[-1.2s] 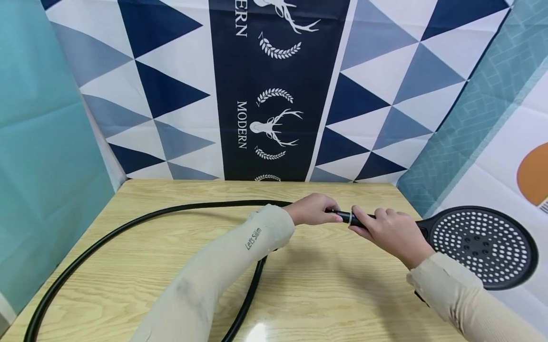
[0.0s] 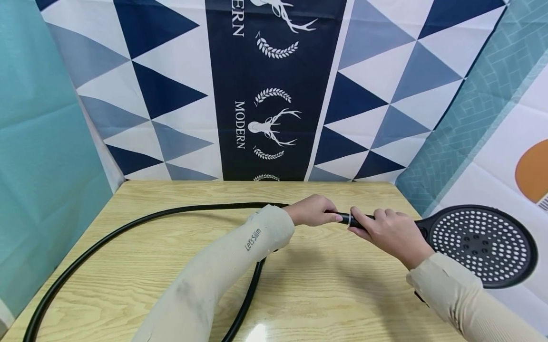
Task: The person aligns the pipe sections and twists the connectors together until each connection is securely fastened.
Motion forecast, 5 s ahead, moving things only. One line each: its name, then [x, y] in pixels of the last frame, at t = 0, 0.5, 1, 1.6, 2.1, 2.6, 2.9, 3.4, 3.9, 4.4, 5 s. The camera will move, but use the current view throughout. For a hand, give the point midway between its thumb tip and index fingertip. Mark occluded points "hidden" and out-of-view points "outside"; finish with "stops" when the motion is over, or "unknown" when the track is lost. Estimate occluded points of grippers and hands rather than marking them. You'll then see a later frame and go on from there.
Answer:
black handheld shower head: [473, 245] [474, 244] [473, 246] [465, 246] [462, 248] [451, 250] [441, 249] [432, 249] [421, 241] [411, 246] [404, 253]
left hand: [345, 222] [345, 224] [342, 225] [341, 225] [339, 230] [324, 228] [320, 229] [321, 229] [320, 230] [317, 234] [312, 237]
right hand: [364, 220] [362, 222] [361, 221] [360, 223] [357, 227] [355, 228] [350, 231] [346, 229] [352, 230] [346, 235] [341, 240]

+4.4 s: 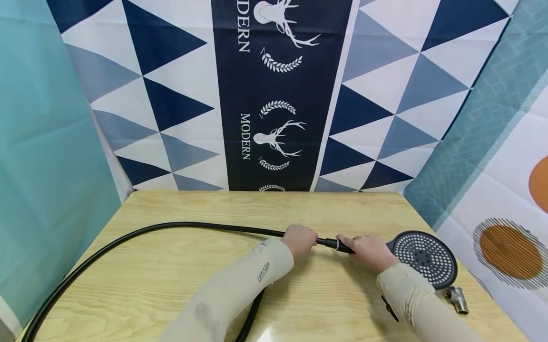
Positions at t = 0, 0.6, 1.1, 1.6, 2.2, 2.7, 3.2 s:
black handheld shower head: [421, 257] [413, 265] [411, 263] [410, 264] [415, 260] [406, 270] [406, 270]
left hand: [323, 245] [318, 248] [317, 246] [306, 240] [277, 231] [256, 239] [266, 268]
right hand: [353, 246] [348, 251] [347, 252] [344, 250] [364, 241] [410, 251] [469, 259]

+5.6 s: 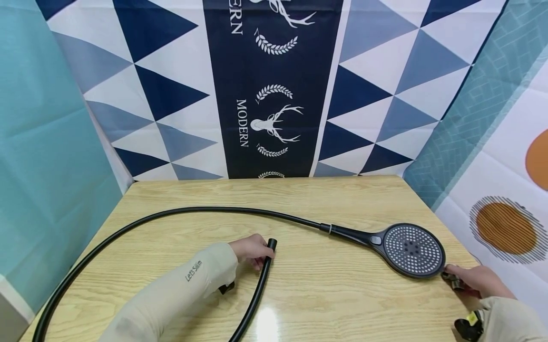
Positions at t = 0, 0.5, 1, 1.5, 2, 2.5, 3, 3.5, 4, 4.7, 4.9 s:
silver metal angle valve: hidden [466, 272] [444, 233] [391, 221] [364, 222] [353, 212] [339, 210] [335, 208] [331, 210] stops
left hand: [279, 258] [287, 236] [303, 225] [316, 215] [327, 234] [334, 237] [329, 234] [333, 235] stops

